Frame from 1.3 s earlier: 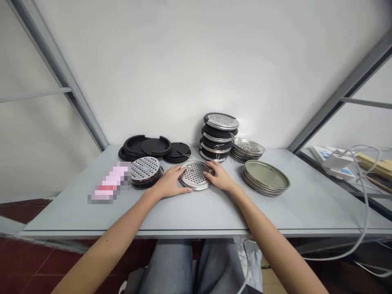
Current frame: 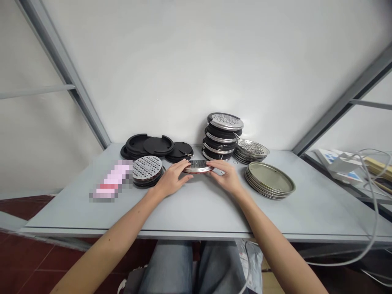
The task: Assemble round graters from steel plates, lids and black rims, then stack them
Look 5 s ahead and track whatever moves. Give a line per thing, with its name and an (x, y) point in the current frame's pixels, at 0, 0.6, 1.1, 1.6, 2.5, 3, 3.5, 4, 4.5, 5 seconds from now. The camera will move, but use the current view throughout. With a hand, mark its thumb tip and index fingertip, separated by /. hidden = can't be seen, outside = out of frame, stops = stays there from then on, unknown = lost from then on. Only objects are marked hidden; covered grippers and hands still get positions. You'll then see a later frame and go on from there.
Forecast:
left hand: (191, 175)/(192, 164) (188, 171)/(191, 161) (192, 177)/(197, 169) (185, 169)/(188, 158) (183, 161)/(186, 158) (185, 163)/(188, 159) (191, 169)/(191, 160) (189, 170)/(190, 161) (188, 170)/(191, 163) (190, 174)/(194, 166)
right hand: (208, 172)/(205, 165) (211, 170)/(208, 164) (204, 174)/(201, 169) (210, 170)/(207, 165) (213, 162)/(212, 160) (215, 161)/(213, 159) (218, 162)/(217, 155) (217, 164)/(216, 157) (212, 173)/(211, 164) (210, 174)/(209, 167)

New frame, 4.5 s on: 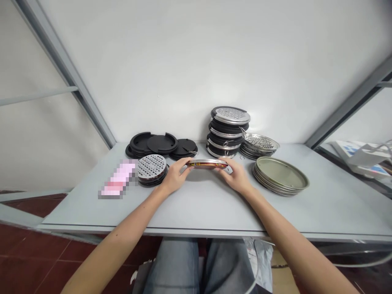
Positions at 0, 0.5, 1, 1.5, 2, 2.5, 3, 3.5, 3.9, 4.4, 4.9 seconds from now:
left hand: (192, 168)/(195, 160) (194, 171)/(199, 163) (197, 174)/(203, 165) (198, 175)/(203, 166) (198, 176)/(203, 167) (200, 183)/(202, 169) (200, 183)/(203, 175) (197, 175)/(198, 164) (199, 178)/(194, 160) (200, 180)/(195, 163) (201, 187)/(194, 164)
right hand: (217, 170)/(216, 161) (215, 171)/(213, 163) (217, 169)/(215, 161) (218, 170)/(215, 165) (214, 174)/(210, 166) (212, 177)/(209, 169) (208, 186)/(207, 179) (213, 173)/(211, 169) (209, 176)/(210, 159) (208, 183)/(209, 162) (207, 188)/(210, 163)

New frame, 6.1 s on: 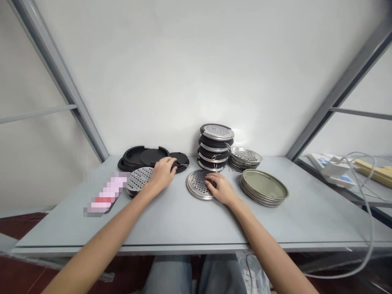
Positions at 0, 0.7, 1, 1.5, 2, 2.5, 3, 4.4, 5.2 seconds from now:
perforated steel disc with red underside: (202, 184) (213, 187) (212, 186) (212, 190) (212, 190) (216, 184) (203, 184) (196, 185) (194, 188)
round black rimmed holder: (155, 156) (157, 149) (181, 170) (190, 184) (183, 190) (181, 189) (183, 189) (193, 190) (192, 192)
left hand: (174, 167)/(176, 161) (157, 161)/(158, 160) (160, 180)/(169, 181) (165, 190)/(177, 185) (177, 205)/(182, 195) (178, 197)/(180, 193) (181, 193)/(184, 195) (189, 191)/(189, 179) (186, 210)/(188, 174)
right hand: (206, 181)/(203, 179) (221, 175)/(222, 181) (209, 182)/(212, 162) (209, 182)/(203, 180) (196, 201)/(191, 185) (206, 193)/(203, 180) (200, 196)/(192, 190) (207, 180)/(205, 177) (205, 183)/(203, 174)

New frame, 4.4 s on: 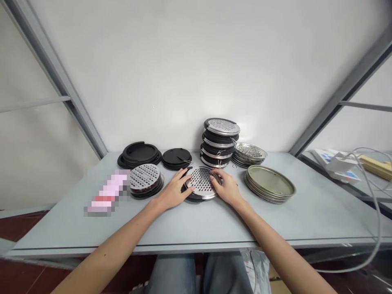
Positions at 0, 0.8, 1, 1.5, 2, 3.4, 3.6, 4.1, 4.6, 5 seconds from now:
perforated steel disc with red underside: (201, 182) (199, 185) (198, 185) (200, 184) (199, 185) (201, 178) (202, 175) (204, 171) (203, 170) (199, 176)
round black rimmed holder: (197, 187) (197, 188) (199, 188) (200, 187) (201, 188) (201, 183) (200, 180) (200, 175) (199, 175) (198, 181)
left hand: (194, 188)/(192, 175) (192, 207)/(192, 170) (190, 204)/(189, 167) (192, 204)/(191, 171) (190, 205)/(192, 174) (194, 192)/(193, 174) (193, 191)/(194, 174) (190, 182)/(193, 176) (191, 182)/(192, 176) (193, 189)/(191, 179)
right hand: (212, 176)/(210, 173) (210, 180)/(207, 171) (209, 183)/(207, 171) (208, 201)/(206, 171) (210, 200)/(206, 173) (209, 188)/(206, 172) (209, 184)/(209, 170) (216, 175)/(213, 167) (216, 174)/(214, 163) (211, 180)/(210, 172)

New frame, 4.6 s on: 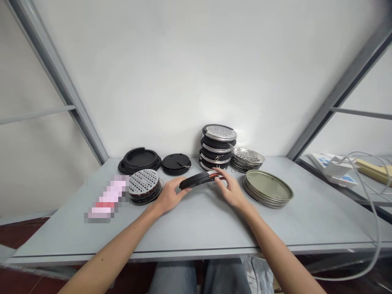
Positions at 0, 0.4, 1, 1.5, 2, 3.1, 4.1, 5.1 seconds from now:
perforated steel disc with red underside: (202, 176) (198, 181) (197, 174) (200, 183) (199, 186) (217, 146) (216, 114) (220, 124)
round black rimmed holder: (198, 180) (197, 186) (197, 179) (201, 190) (200, 191) (219, 164) (216, 119) (220, 129)
left hand: (190, 188)/(191, 181) (192, 195)/(190, 184) (189, 187)/(188, 183) (187, 193)/(196, 187) (189, 194)/(196, 184) (176, 179)/(180, 168) (181, 181)/(185, 174) (185, 184)/(187, 172)
right hand: (215, 179)/(213, 168) (210, 185)/(209, 177) (217, 178)/(214, 167) (208, 200)/(206, 184) (205, 204)/(199, 186) (241, 166)/(233, 160) (218, 126)/(216, 117) (222, 135)/(219, 127)

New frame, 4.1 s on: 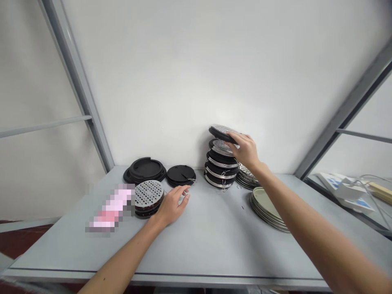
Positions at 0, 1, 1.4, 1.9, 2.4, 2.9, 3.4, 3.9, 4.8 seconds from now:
perforated steel disc with red underside: (225, 131) (228, 140) stops
round black rimmed holder: (224, 136) (228, 145) stops
left hand: (188, 195)/(191, 188) (191, 198)/(194, 186) (191, 199)/(194, 190) (192, 200)/(195, 194) (192, 201)/(195, 197) (192, 201)/(195, 201) (193, 204)/(197, 203) (193, 204)/(197, 204) (191, 204)/(196, 199)
right hand: (226, 142)/(225, 133) (229, 151)/(227, 143) (231, 152)/(226, 144) (233, 152)/(229, 144) (235, 152)/(231, 144) (234, 154)/(236, 141) (235, 155)/(243, 140) (235, 156)/(243, 140) (204, 196)/(199, 189)

